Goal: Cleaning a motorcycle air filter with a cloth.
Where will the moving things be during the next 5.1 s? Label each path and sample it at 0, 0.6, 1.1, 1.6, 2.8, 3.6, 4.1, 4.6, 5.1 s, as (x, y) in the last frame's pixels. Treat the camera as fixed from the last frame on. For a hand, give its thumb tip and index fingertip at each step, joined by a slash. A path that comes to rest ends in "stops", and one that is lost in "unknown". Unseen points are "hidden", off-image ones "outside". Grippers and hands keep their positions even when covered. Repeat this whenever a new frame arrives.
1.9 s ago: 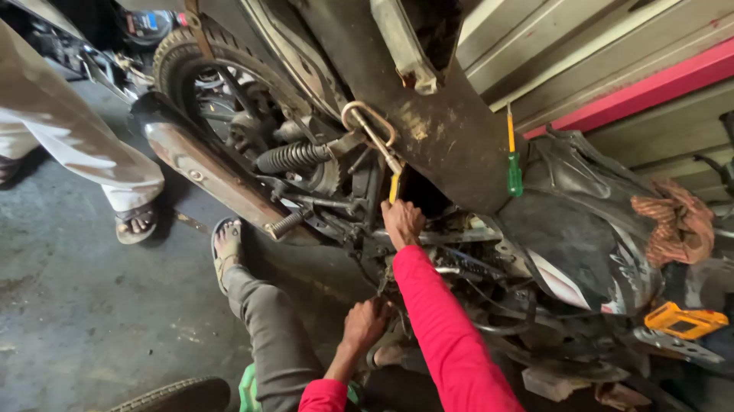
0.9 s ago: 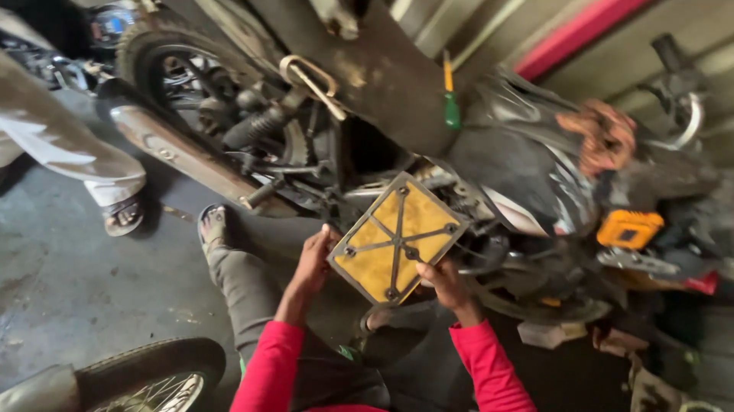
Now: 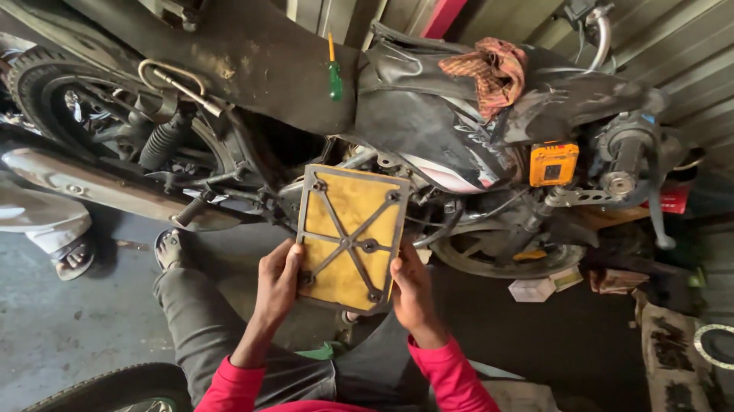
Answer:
yellow foam air filter with black frame: (350, 239) (322, 234) (272, 244) (265, 253) (238, 257) (251, 251) (236, 234) (245, 251) (263, 254)
flat metal mesh screen: hidden hidden (293, 242) (288, 251) (259, 257) (265, 260) (268, 279) (347, 259) (424, 227)
left hand: (298, 246)/(297, 265) (291, 238)/(279, 224) (261, 284)/(283, 266) (263, 318)/(268, 261) (194, 309)/(231, 248) (208, 311)/(240, 251) (193, 312)/(246, 247) (192, 304)/(217, 246) (187, 296)/(224, 240)
right hand: (393, 261)/(382, 235) (357, 265)/(362, 250) (288, 316)/(302, 290) (280, 324)/(292, 294) (312, 269)/(321, 234) (288, 267)/(299, 218) (310, 246)/(313, 236) (405, 237)/(401, 231) (468, 236)/(464, 226)

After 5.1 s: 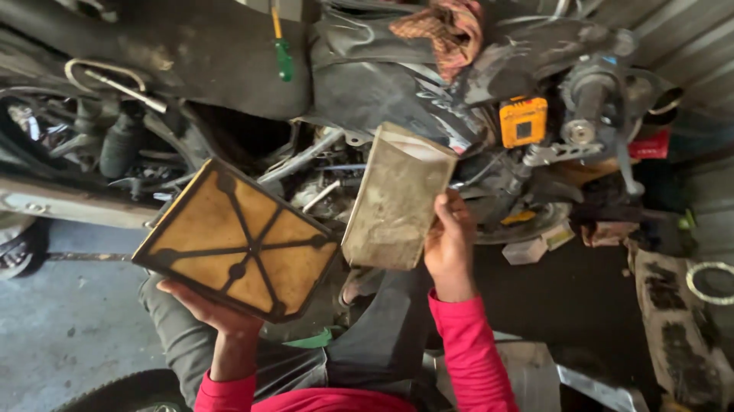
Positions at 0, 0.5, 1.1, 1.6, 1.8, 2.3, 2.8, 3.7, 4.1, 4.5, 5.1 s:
yellow foam air filter with black frame: (239, 243) (230, 263) (236, 277) (238, 273) (236, 272) (236, 262) (235, 242) (244, 215) (270, 210) (276, 210) (265, 212)
flat metal mesh screen: (398, 198) (377, 172) (258, 33) (248, 42) (246, 42) (241, 34) (235, 34) stops
left hand: (161, 290)/(197, 234) (154, 307)/(188, 258) (169, 320)/(198, 277) (178, 317)/(209, 277) (174, 315)/(205, 274) (169, 305)/(205, 262) (174, 292)/(219, 242) (248, 273)/(261, 228) (306, 252)/(264, 217) (328, 248)/(260, 218) (327, 242)/(247, 223)
right hand: (441, 201)/(437, 192) (419, 175)/(416, 167) (284, 11)/(287, 9) (267, 33)/(274, 24) (258, 36)/(268, 27) (253, 37)/(260, 23) (214, 151)/(213, 144) (263, 284)/(262, 264) (306, 247)/(297, 231) (314, 234)/(308, 213) (332, 226)/(323, 208)

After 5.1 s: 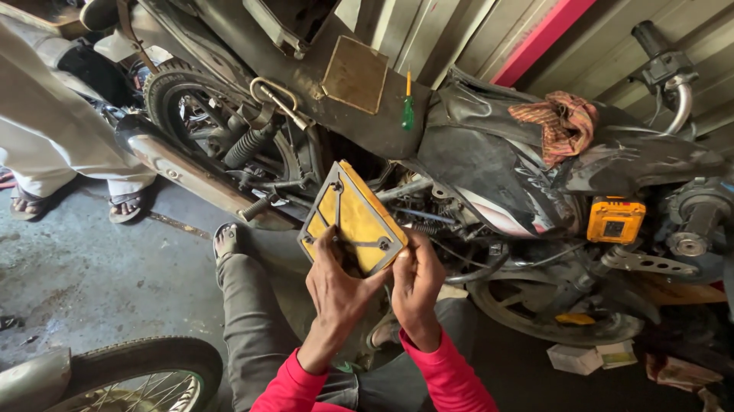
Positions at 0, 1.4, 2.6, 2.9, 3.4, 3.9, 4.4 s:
yellow foam air filter with black frame: (351, 221) (361, 229) (390, 226) (392, 229) (393, 232) (392, 225) (386, 198)
left hand: (392, 262)/(331, 226) (380, 253)/(342, 237) (285, 256)/(323, 250) (302, 252)/(322, 254) (318, 259)/(320, 273) (316, 253)/(322, 270) (305, 284)/(330, 265)
right hand: (405, 249)/(400, 232) (411, 244)/(436, 210) (470, 215)/(470, 205) (468, 221)/(466, 209) (470, 223)/(468, 208) (466, 215)/(465, 200) (351, 281)/(358, 264)

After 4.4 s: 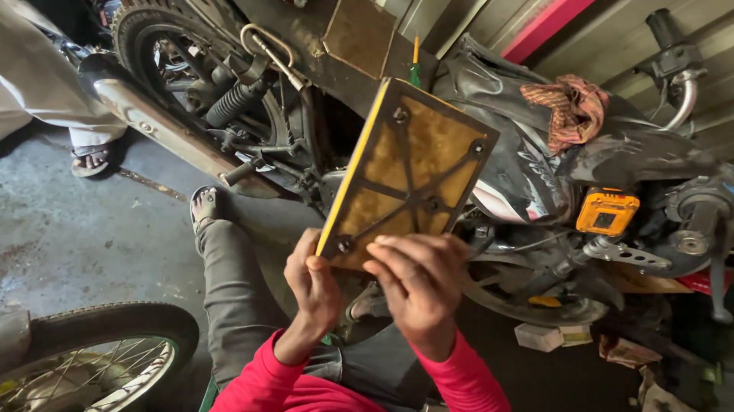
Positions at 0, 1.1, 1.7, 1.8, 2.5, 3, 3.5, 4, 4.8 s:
yellow foam air filter with black frame: (406, 174) (400, 172) (408, 176) (405, 175) (412, 178) (425, 182) (366, 195) (311, 215) (305, 212)
red checked cloth: (570, 110) (570, 110) (570, 110) (570, 110) (570, 110) (570, 110) (570, 110) (569, 97) (640, 72)
left hand: (314, 260)/(335, 241) (335, 278)/(343, 243) (335, 275)/(346, 246) (335, 270)/(343, 245) (349, 265)/(343, 239) (351, 241)/(338, 238) (385, 258)/(352, 223) (279, 231)/(283, 219) (269, 230)/(278, 216)
right hand: (366, 260)/(378, 243) (355, 259)/(364, 249) (363, 257)/(359, 256) (365, 254)/(358, 251) (459, 224)/(476, 181) (462, 232)/(485, 192) (370, 258)/(383, 250) (586, 94)/(593, 77) outside

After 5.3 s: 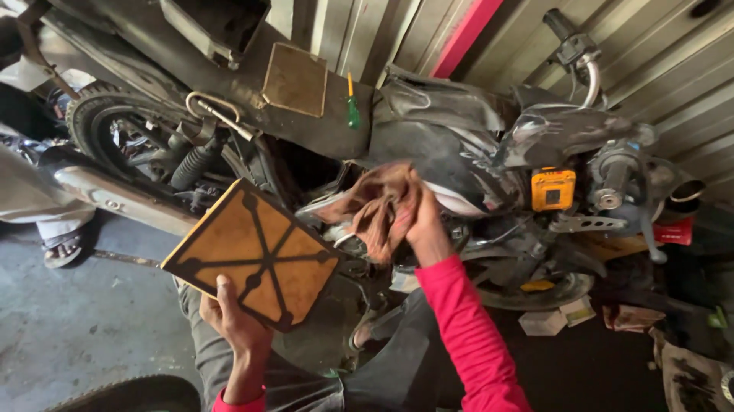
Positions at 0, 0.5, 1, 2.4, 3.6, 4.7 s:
yellow foam air filter with black frame: (255, 256) (259, 259) (259, 260) (287, 255) (301, 281) (290, 261)
red checked cloth: (375, 206) (404, 230) (364, 220) (330, 238) (339, 236) (329, 251)
left hand: (219, 281)/(229, 266) (226, 280)/(238, 272) (228, 281)/(239, 271) (282, 276)/(285, 270) (292, 282)/(295, 283) (263, 285)/(274, 280)
right hand: (420, 172)/(404, 167) (421, 212)/(399, 198) (433, 215)/(383, 188) (304, 275)/(305, 258) (319, 230)/(313, 208) (317, 242)/(325, 238)

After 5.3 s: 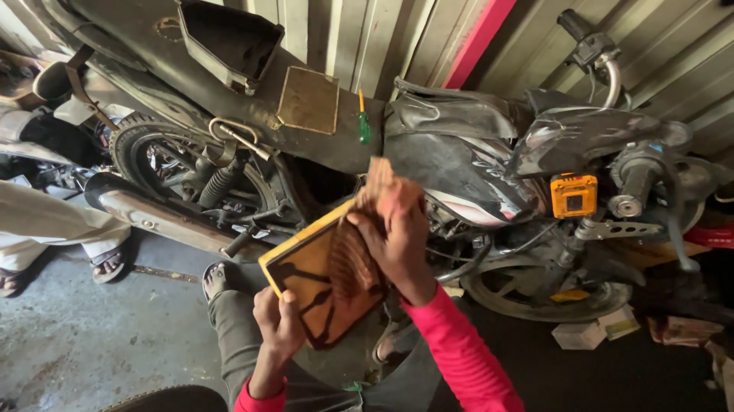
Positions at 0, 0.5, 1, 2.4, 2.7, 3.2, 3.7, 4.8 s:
yellow foam air filter with black frame: (321, 275) (318, 279) (324, 279) (282, 250) (285, 243) (280, 232) (271, 220) (255, 217)
red checked cloth: (367, 229) (358, 232) (370, 242) (362, 269) (374, 275) (383, 265) (345, 296) (341, 286)
left hand: (288, 292)/(288, 280) (283, 301)/(289, 283) (290, 297)/(294, 287) (233, 290)/(256, 281) (233, 271)/(256, 277) (220, 272)/(247, 279) (212, 265)/(237, 280) (200, 266)/(220, 254)
right hand: (355, 209)/(378, 191) (359, 210)/(357, 201) (372, 225)/(376, 219) (363, 250)/(378, 252) (383, 262)/(393, 262) (377, 244)/(386, 253) (359, 248)/(370, 253) (337, 297)/(333, 292)

